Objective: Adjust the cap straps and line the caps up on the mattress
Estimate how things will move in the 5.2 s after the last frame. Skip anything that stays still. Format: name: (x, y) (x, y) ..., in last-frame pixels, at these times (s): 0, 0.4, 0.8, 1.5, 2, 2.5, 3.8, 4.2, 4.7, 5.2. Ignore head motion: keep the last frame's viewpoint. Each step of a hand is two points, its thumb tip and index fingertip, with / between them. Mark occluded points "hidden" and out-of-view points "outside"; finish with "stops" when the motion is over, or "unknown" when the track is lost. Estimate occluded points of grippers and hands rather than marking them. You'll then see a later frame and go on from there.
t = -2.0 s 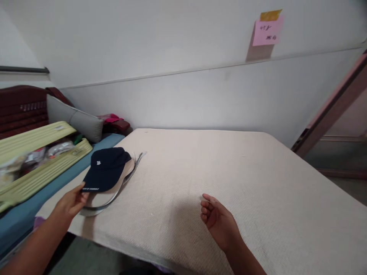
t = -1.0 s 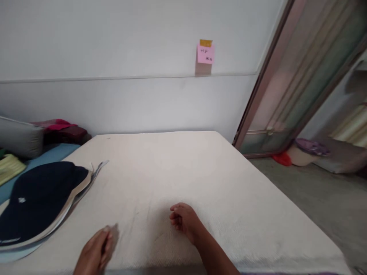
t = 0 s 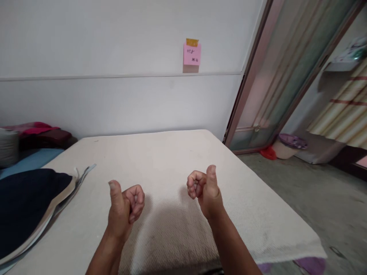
navy baseball cap: (28, 205) (28, 205) (28, 205) (28, 205) hidden hidden (159, 238) (154, 263) (162, 270) outside
left hand: (112, 182)/(140, 203) (116, 182)/(140, 203) (148, 203)/(146, 210) outside unknown
right hand: (214, 165)/(191, 186) (211, 166)/(190, 186) (177, 203)/(181, 209) (163, 210)/(168, 214) (163, 209)/(167, 214) (163, 209)/(167, 214) (182, 209)/(175, 205) (188, 222)/(181, 221) (182, 206)/(176, 212) (174, 208)/(176, 212)

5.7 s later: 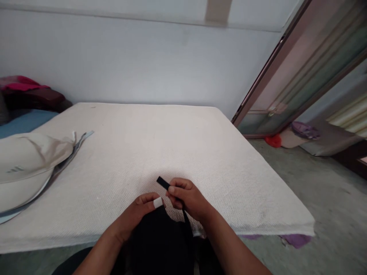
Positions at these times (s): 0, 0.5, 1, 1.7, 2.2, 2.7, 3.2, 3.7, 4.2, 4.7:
left hand: (162, 201)/(164, 202) (156, 200)/(158, 196) (156, 200)/(157, 201) (159, 207)/(159, 207) (163, 216)/(163, 218) (161, 210)/(161, 210) (163, 210)/(163, 211) (163, 212)/(167, 209) (162, 211)/(160, 208) (161, 203)/(161, 206)
right hand: (169, 189)/(172, 196) (168, 195)/(171, 200) (169, 200)/(171, 205) (168, 206)/(169, 212) (169, 214)/(172, 218) (169, 208)/(169, 209) (168, 212)/(169, 209) (166, 212)/(158, 200) (165, 208)/(164, 203) (169, 206)/(166, 202)

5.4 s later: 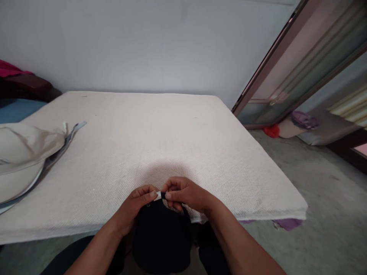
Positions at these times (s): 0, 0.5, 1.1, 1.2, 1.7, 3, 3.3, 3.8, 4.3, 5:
navy baseball cap: (162, 236) (163, 236) (163, 238) (163, 238) (164, 238) (167, 239) (169, 238) (162, 229) (165, 202) (154, 182)
left hand: (157, 193)/(158, 196) (156, 191)/(157, 196) (156, 200)/(150, 204) (154, 201)/(150, 204) (155, 200)/(150, 203) (163, 196)/(163, 204) (156, 188)/(155, 201) (142, 178)/(146, 184) (141, 181)/(149, 182) (121, 165)/(127, 153)
right hand: (166, 195)/(166, 195) (167, 193)/(170, 195) (163, 203)/(163, 197) (164, 203)/(163, 197) (166, 203)/(166, 197) (163, 208)/(160, 198) (173, 200)/(166, 193) (180, 188)/(174, 183) (192, 158)/(187, 154) (191, 160)/(180, 158)

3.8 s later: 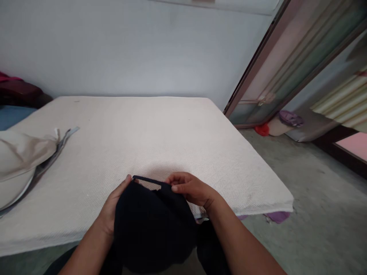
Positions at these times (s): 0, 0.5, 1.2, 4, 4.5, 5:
navy baseball cap: (155, 228) (159, 202) (148, 184) (207, 119) stops
beige baseball cap: (17, 163) (17, 163) (17, 163) (17, 163) outside (26, 138)
left hand: (136, 181)/(140, 186) (135, 184)/(143, 184) (115, 169)/(121, 156) outside outside outside
right hand: (173, 188)/(168, 183) (184, 159)/(180, 155) (183, 161)/(172, 159) (171, 164)/(172, 161) unknown

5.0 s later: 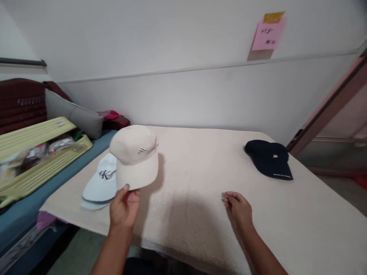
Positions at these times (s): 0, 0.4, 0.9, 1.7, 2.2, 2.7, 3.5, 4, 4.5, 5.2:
beige baseball cap: (135, 155) (201, 190) (205, 224) (212, 257) (211, 264) outside outside outside outside outside
left hand: (130, 184)/(127, 179) (193, 213)/(186, 194) (185, 203)/(195, 207) (202, 240)/(207, 222) (204, 217)/(209, 213) (208, 238)/(208, 250) (214, 227)/(213, 223) (214, 229)/(213, 227) (218, 236)/(216, 240) (221, 239)/(221, 245)
right hand: (224, 194)/(225, 194) (239, 182)/(222, 179) (238, 203)/(228, 199) (248, 239)/(236, 220) (249, 229)/(243, 219) (249, 218)/(244, 218) (232, 231)/(237, 242) (232, 236)/(238, 247) (230, 241)/(237, 252) (230, 241)/(237, 250)

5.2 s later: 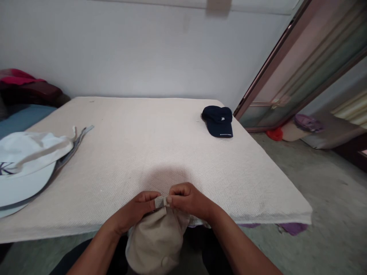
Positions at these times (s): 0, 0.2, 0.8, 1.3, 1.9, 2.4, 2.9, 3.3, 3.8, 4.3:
left hand: (162, 202)/(163, 206) (162, 202)/(164, 206) (161, 201)/(164, 203) (163, 199)/(166, 206) (163, 200)/(170, 209) (161, 193)/(153, 194) (161, 193)/(157, 194) (162, 197)/(160, 192) (161, 198)/(158, 193) (161, 197)/(158, 197)
right hand: (169, 201)/(175, 207) (169, 203)/(175, 207) (167, 203)/(172, 206) (164, 201)/(170, 211) (163, 202)/(156, 194) (166, 200)/(165, 198) (164, 195)/(165, 199) (165, 195)/(164, 196) (165, 192)/(163, 194) (166, 193)/(159, 188)

